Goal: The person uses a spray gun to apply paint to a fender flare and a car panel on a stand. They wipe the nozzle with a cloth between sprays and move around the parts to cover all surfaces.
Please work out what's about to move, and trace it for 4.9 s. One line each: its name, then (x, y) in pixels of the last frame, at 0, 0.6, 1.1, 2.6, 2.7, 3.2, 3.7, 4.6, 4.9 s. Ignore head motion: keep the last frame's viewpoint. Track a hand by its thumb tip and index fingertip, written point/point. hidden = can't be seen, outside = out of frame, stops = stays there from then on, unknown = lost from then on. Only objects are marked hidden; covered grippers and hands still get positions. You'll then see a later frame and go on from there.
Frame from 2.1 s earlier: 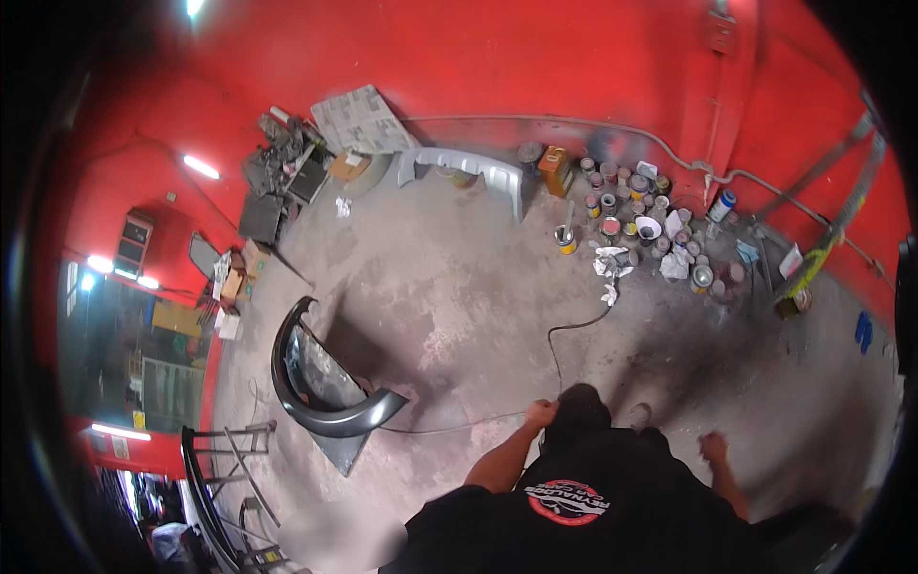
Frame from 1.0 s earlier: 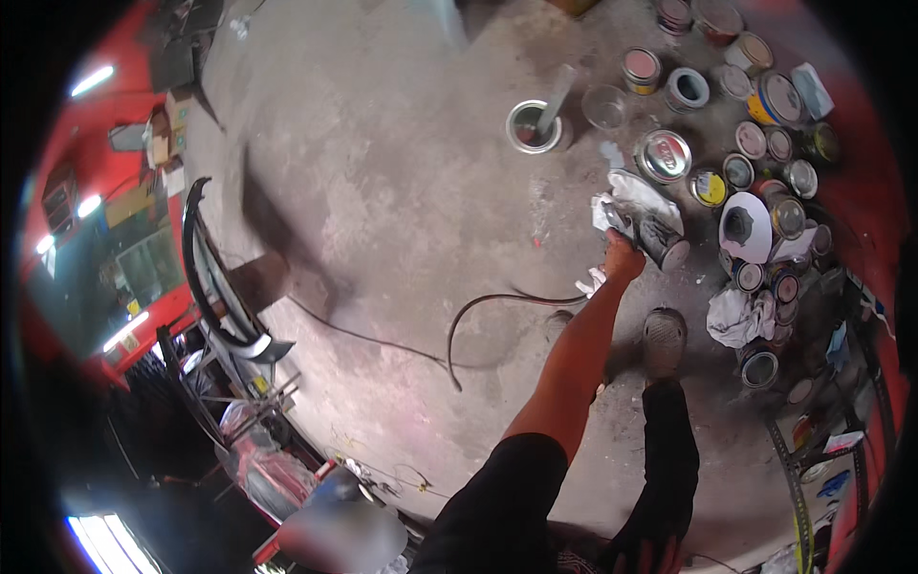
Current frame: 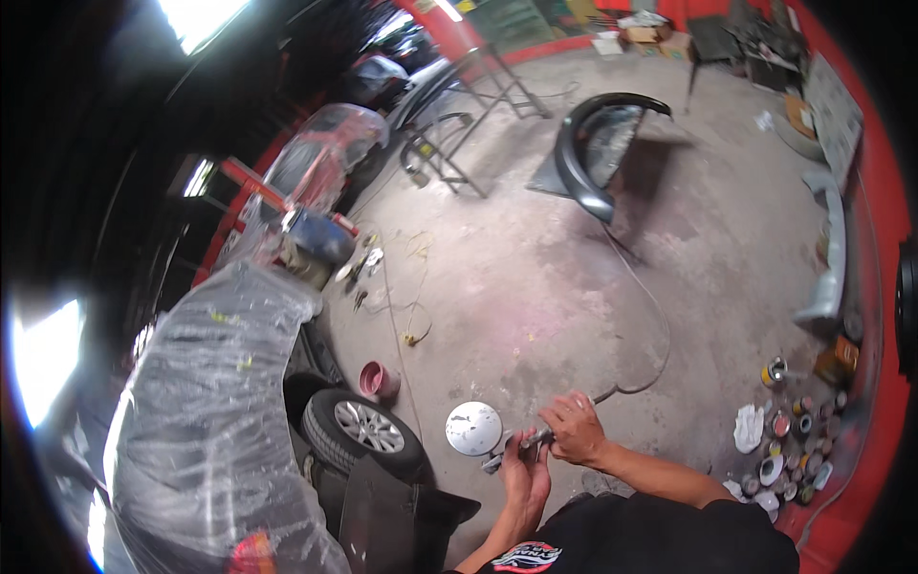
metal spray gun with paint cup: (491, 438) (445, 398) (447, 466) (750, 170) (752, 152) (741, 100) (700, 65) (689, 86) (697, 94)
air hose: (631, 389) hidden hidden (720, 260) (716, 241) (727, 177) (730, 134) (680, 135) (683, 136)
white cloth wrapped on hose fitting: hidden hidden hidden (749, 234) (750, 208) (735, 129) (720, 98) (699, 115) (706, 121)
left hand: (518, 433)/(517, 432) (365, 476)/(378, 444) (409, 510)/(430, 411) (744, 168)/(747, 131) (744, 148)/(745, 115) (720, 135)/(725, 143) (719, 98)/(721, 96) (697, 115)/(698, 114) (704, 120)/(706, 119)
right hand: (555, 434)/(548, 409) (481, 413)/(468, 400) (450, 431)/(451, 415) (725, 199)/(728, 200) (730, 175)/(733, 180) (729, 105)/(731, 119) (697, 72)/(701, 82) (682, 89)/(684, 96) (694, 95)/(693, 102)

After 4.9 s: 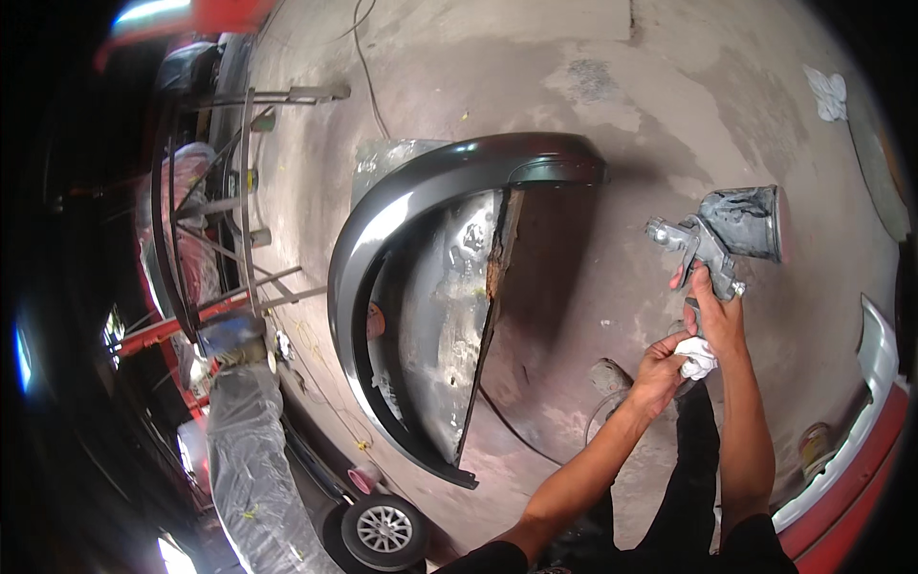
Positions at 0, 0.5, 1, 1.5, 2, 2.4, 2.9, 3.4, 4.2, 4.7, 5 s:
metal spray gun with paint cup: (717, 238) (739, 243) (714, 250) (638, 258) (572, 230) (729, 273) (512, 272) (419, 383) (489, 475) (475, 471) (431, 434)
air hose: (600, 409) (683, 396) (625, 383) (542, 380) (556, 408) (597, 376) (470, 406) (445, 462) (506, 524) (490, 517) (479, 503)
white cloth wrapped on hose fitting: (696, 357) (704, 354) (673, 350) (588, 354) (571, 359) (655, 330) (506, 369) (460, 442) (523, 481) (516, 477) (477, 462)
left hand: (690, 352)/(701, 332) (699, 347)/(710, 335) (647, 389)/(637, 380) (593, 493)/(575, 482) (590, 487)/(571, 476) (588, 486)/(571, 474) (593, 496)/(579, 487) (603, 502)/(593, 495) (614, 501)/(604, 496) (612, 501)/(601, 495) (608, 499)/(598, 493)
right hand: (698, 264)/(684, 277) (708, 262)/(702, 282) (682, 265)/(675, 281) (597, 271)/(595, 280) (543, 272)/(549, 283) (694, 254)/(679, 273) (484, 297)/(491, 301) (420, 414)/(432, 408) (501, 494)/(504, 482) (489, 491)/(495, 479) (439, 463)/(451, 441)

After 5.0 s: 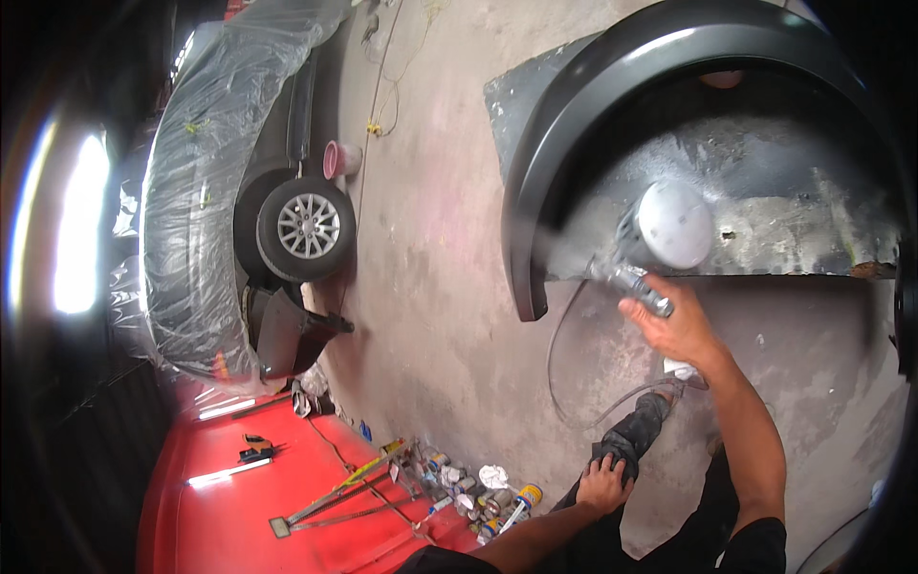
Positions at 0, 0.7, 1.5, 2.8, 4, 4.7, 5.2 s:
metal spray gun with paint cup: (650, 251) hidden hidden (519, 257) hidden hidden hidden
air hose: (610, 410) (802, 413) (808, 450) (571, 414) (803, 421) (776, 484) (827, 448)
white cloth wrapped on hose fitting: (680, 369) (861, 410) (874, 454) (592, 375) hidden (864, 482) hidden
left hand: (630, 480)/(621, 459) (631, 470)/(623, 443) (637, 469)/(625, 443) (636, 474)/(624, 463) (668, 377)/(650, 350) (631, 431)/(615, 418) (656, 434)/(646, 427)

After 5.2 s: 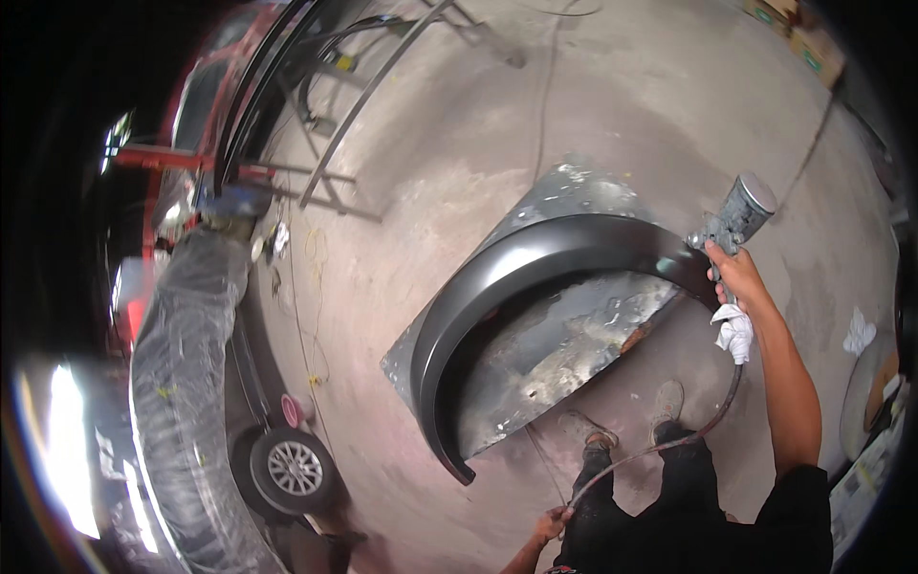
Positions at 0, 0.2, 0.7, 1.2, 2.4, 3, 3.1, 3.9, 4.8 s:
metal spray gun with paint cup: (732, 222) (637, 191) (409, 283) (366, 411) (431, 271) (743, 211) (756, 219) (734, 447) (345, 523)
air hose: (660, 448) (633, 438) (554, 454) (522, 486) (554, 458) (677, 440) (680, 442) (606, 552) (380, 562)
white cloth wrapped on hose fitting: (733, 331) (664, 308) (479, 344) (418, 435) (498, 334) (741, 305) (749, 311) (682, 530) (370, 570)
left hand: (570, 509)/(569, 509) (569, 514)/(572, 513) (570, 526)/(576, 524) (594, 542)/(604, 538) (564, 538)/(571, 537) (570, 526)/(567, 525) (571, 526)/(567, 525) outside outside
right hand: (707, 242)/(708, 258) (609, 224)/(621, 240) (413, 316)/(435, 315) (382, 434)/(397, 430) (429, 300)/(446, 302) (723, 224)/(724, 238) (733, 229)/(733, 242) (700, 460)/(693, 464) (340, 528)/(351, 528)

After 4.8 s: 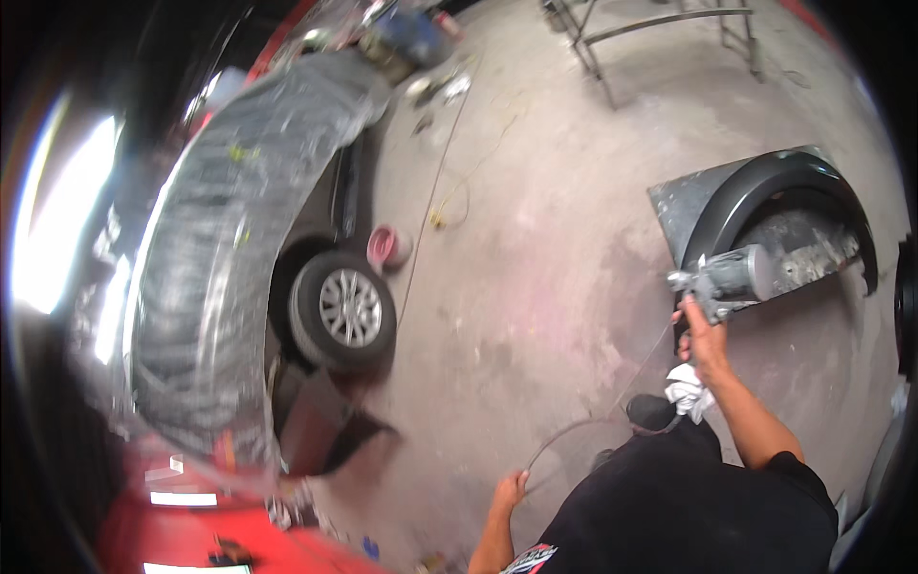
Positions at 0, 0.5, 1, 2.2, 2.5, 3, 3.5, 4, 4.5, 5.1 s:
metal spray gun with paint cup: (717, 281) (643, 279) (674, 283) (599, 333) (619, 237) (658, 191) (609, 353) (599, 280) (675, 157) (658, 187)
air hose: (588, 422) (462, 277) (551, 204) (600, 190) (612, 139) (606, 140) (607, 204) (623, 163) (676, 103) (671, 118)
white cloth wrapped on hose fitting: (687, 390) (555, 318) (597, 261) (597, 271) (608, 181) (611, 162) (599, 289) (599, 221) (656, 108) (643, 131)
left hand: (528, 471)/(524, 473) (380, 260)/(379, 264) (504, 153)/(503, 155) (575, 112)/(580, 113) (586, 79)/(589, 80) (592, 75)/(598, 78) (598, 121)/(607, 125) (615, 95)/(620, 96) (659, 67)/(662, 69) (684, 82)/(688, 87)
right hand: (689, 298)/(684, 310) (610, 262)/(599, 271) (650, 247)/(643, 251) (615, 315)/(611, 303) (633, 214)/(631, 216) (651, 166)/(659, 177) (624, 331)/(621, 331) (615, 263)/(613, 257) (686, 138)/(684, 144) (670, 165)/(666, 168)

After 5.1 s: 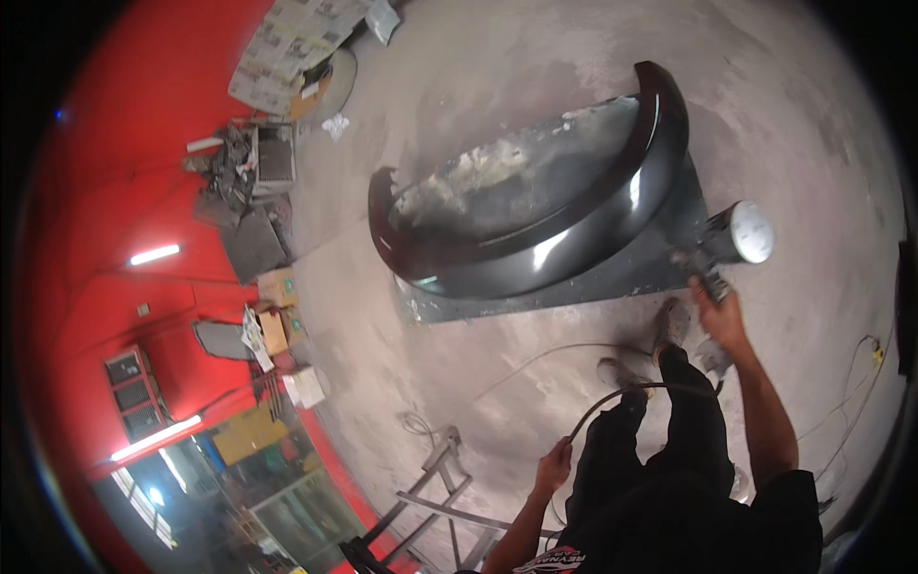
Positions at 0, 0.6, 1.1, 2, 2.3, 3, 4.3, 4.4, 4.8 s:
metal spray gun with paint cup: (720, 247) (767, 244) (559, 383) (661, 384) (516, 381) (498, 372) (430, 417) (434, 424) (384, 347)
air hose: (638, 386) (614, 368) (495, 382) (488, 401) (452, 392) (424, 401) (369, 353) (368, 354) (356, 352)
white cloth wrapped on hose fitting: (713, 357) (716, 333) (521, 441) (572, 409) (469, 421) (448, 419) (387, 390) (394, 392) (353, 377)
left hand: (570, 445)/(566, 437) (506, 397)/(509, 387) (433, 381)/(438, 373) (424, 403)/(428, 393) (404, 386)/(408, 376) (376, 383)/(384, 374) (336, 333)/(343, 325) (335, 334)/(342, 326) (335, 343)/(341, 336)
right hand: (692, 283)/(693, 288) (737, 250)/(743, 257) (525, 392)/(544, 380) (625, 369)/(634, 366) (483, 381)/(501, 378) (456, 369)/(475, 356) (415, 391)/(422, 386) (420, 397)/(428, 391) (357, 345)/(373, 344)

